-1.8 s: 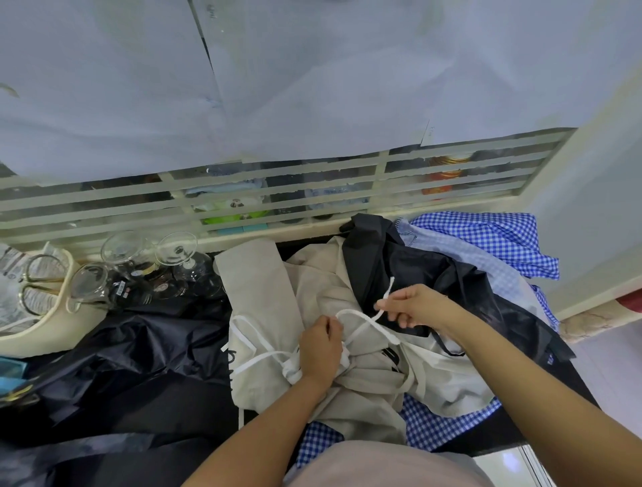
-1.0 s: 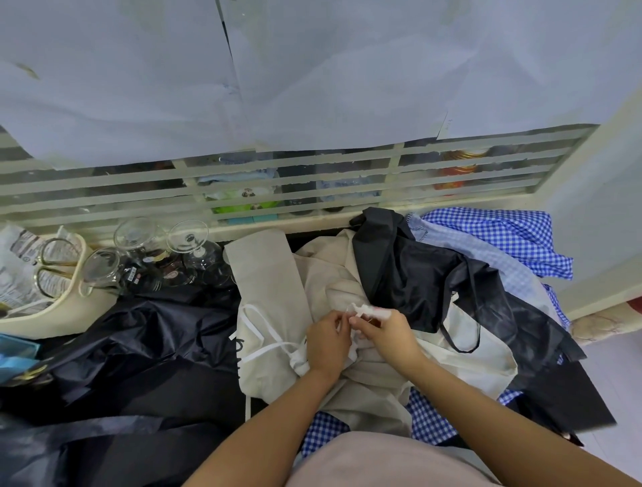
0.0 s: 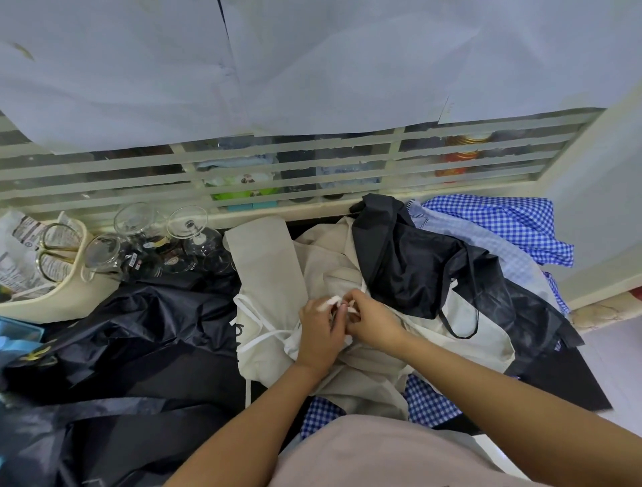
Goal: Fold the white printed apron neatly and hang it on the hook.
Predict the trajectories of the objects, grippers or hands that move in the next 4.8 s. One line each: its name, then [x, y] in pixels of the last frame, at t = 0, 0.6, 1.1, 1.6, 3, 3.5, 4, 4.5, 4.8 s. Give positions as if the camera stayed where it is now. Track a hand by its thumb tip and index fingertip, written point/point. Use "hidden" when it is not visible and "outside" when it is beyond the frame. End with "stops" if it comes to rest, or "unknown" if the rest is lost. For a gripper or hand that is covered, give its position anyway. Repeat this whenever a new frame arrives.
white printed apron: [319, 337] [326, 342] [327, 343] [318, 348] [336, 339] [340, 341] [339, 336] [332, 331] [326, 333]
left hand: [341, 300]/[344, 311] [321, 309]/[331, 324] [323, 311]/[335, 321] [332, 326]/[333, 320] [325, 328]/[326, 332] [335, 326]/[325, 338] [337, 328]/[337, 332] [325, 335]/[318, 346] [315, 341]/[307, 348]
right hand: [341, 320]/[343, 309] [328, 329]/[333, 317] [331, 293]/[342, 302] [329, 344]/[334, 350] [324, 311]/[346, 314] [332, 318]/[336, 326] [325, 307]/[331, 318] [356, 273]/[356, 286] [356, 272]/[354, 281]

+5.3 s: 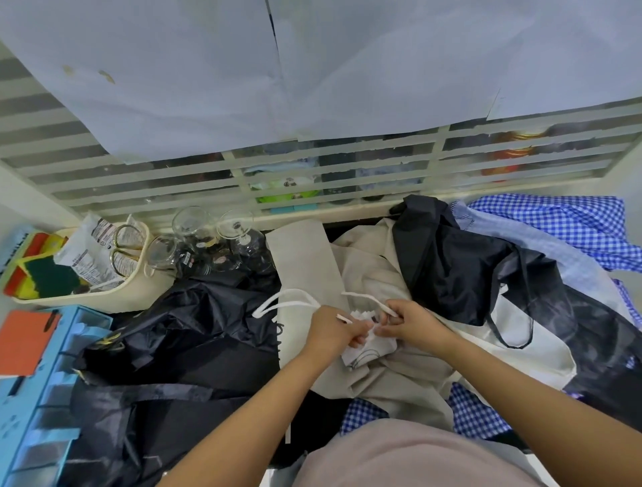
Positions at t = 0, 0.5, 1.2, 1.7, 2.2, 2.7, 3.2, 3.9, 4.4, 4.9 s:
white printed apron: [367, 340] [371, 344] [371, 340] [371, 343] [369, 344] [368, 345] [376, 334] [353, 322] [352, 326] [351, 330]
left hand: [369, 326]/[362, 336] [370, 328]/[367, 325] [380, 325]/[382, 326] [372, 315]/[375, 330] [366, 313]/[364, 326] [370, 332]/[363, 309] [372, 325]/[372, 322] [341, 332]/[337, 334] [344, 337]/[333, 344] [339, 346]/[328, 346]
right hand: [374, 332]/[388, 328] [379, 301]/[371, 315] [344, 298]/[334, 304] [383, 321]/[366, 314] [373, 329]/[373, 323] [371, 323]/[376, 328] [378, 318]/[382, 323] [383, 313]/[369, 315] [377, 313]/[374, 312] [380, 320]/[376, 323]

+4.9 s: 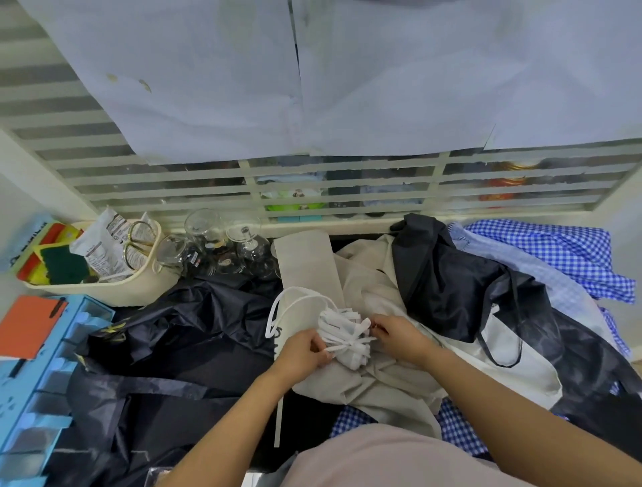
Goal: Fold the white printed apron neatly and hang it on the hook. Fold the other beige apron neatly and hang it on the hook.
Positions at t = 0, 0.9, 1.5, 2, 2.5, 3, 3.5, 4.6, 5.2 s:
white printed apron: [346, 337] [329, 296] [334, 171] outside outside outside outside outside outside
beige apron with COOKING utensil print: [351, 299] [351, 299] [351, 299] [351, 299] [351, 299] [351, 299] [351, 299] [351, 299] [359, 333]
left hand: [334, 353]/[323, 351] [340, 306]/[328, 292] [310, 143]/[330, 142] outside outside unknown
right hand: [375, 331]/[371, 334] [371, 328]/[366, 323] [393, 143]/[375, 172] outside unknown

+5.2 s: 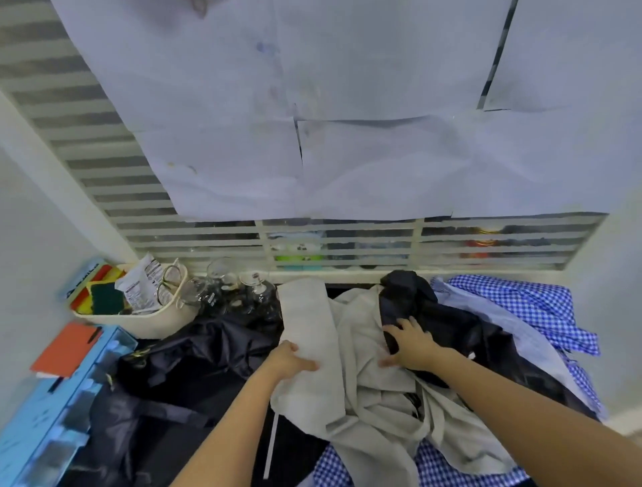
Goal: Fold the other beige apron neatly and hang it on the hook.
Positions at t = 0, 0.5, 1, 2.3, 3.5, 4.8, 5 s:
beige apron with COOKING utensil print: [346, 372] [350, 384] [369, 365] [389, 348] [390, 422] [407, 412] [402, 416]
left hand: [323, 366]/[295, 351] [308, 389]/[286, 377] [352, 275]/[363, 264] [275, 260]/[271, 258] [227, 381]/[242, 384] [274, 437]/[273, 429] [265, 433]/[275, 424]
right hand: [377, 363]/[384, 325] [384, 401]/[386, 357] [356, 313]/[356, 315] [497, 284]/[508, 268] [628, 464]/[626, 457] outside outside

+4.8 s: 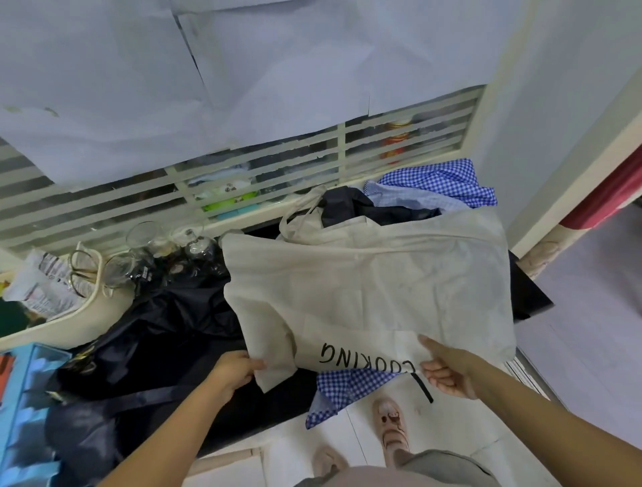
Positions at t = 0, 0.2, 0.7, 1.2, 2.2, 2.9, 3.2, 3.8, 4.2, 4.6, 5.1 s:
beige apron with COOKING utensil print: [376, 296] [373, 299] [356, 320] [358, 321] [369, 313] [363, 315] [356, 319] [361, 317] [360, 308] [367, 276] [364, 274]
left hand: [268, 367]/[264, 362] [258, 367]/[264, 356] [182, 425]/[183, 422] [252, 286]/[249, 266] [302, 286]/[288, 280] [274, 261]/[270, 263] [262, 273]/[259, 275] [293, 266]/[281, 266] [292, 260]/[286, 261] [282, 217]/[275, 223] [286, 214]/[281, 218]
right hand: [417, 337]/[423, 371] [422, 353]/[429, 378] [459, 359]/[472, 368] [378, 245]/[366, 244] [367, 158]/[365, 156] [370, 237]/[375, 234] [364, 228]/[371, 222] [367, 234]/[368, 228] [371, 221]/[383, 221] [370, 176]/[372, 177] [358, 256]/[354, 234]

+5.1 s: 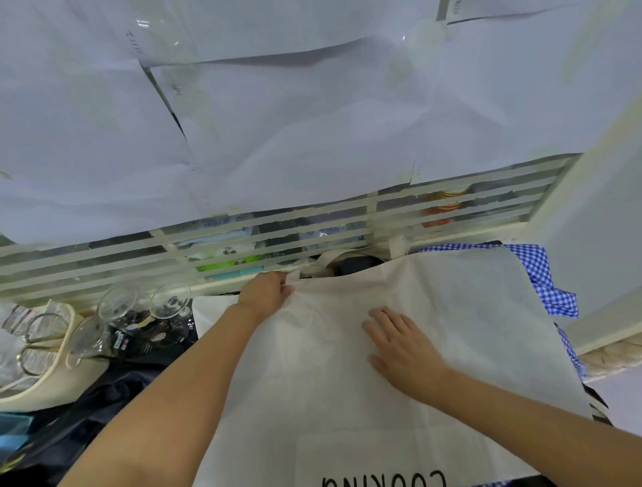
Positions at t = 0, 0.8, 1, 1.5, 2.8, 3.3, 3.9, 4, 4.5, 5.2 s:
beige apron with COOKING utensil print: [381, 372] [380, 382] [380, 382] [372, 389] [364, 425] [353, 456] [361, 405] [361, 401] [364, 402] [372, 409]
left hand: [293, 287]/[286, 289] [307, 451]/[300, 411] outside/[249, 431] [261, 481]/[261, 433] outside [184, 451]/[193, 448] [220, 395]/[221, 405] [219, 391]/[219, 404] [213, 388]/[208, 395] [380, 415]/[367, 359]
right hand: [374, 362]/[373, 330] [359, 458]/[357, 414] [409, 482]/[415, 437] [500, 477]/outside outside outside/[624, 454] [551, 352]/[528, 355] [553, 344]/[524, 348] [557, 342]/[523, 355] [475, 371]/[487, 331]

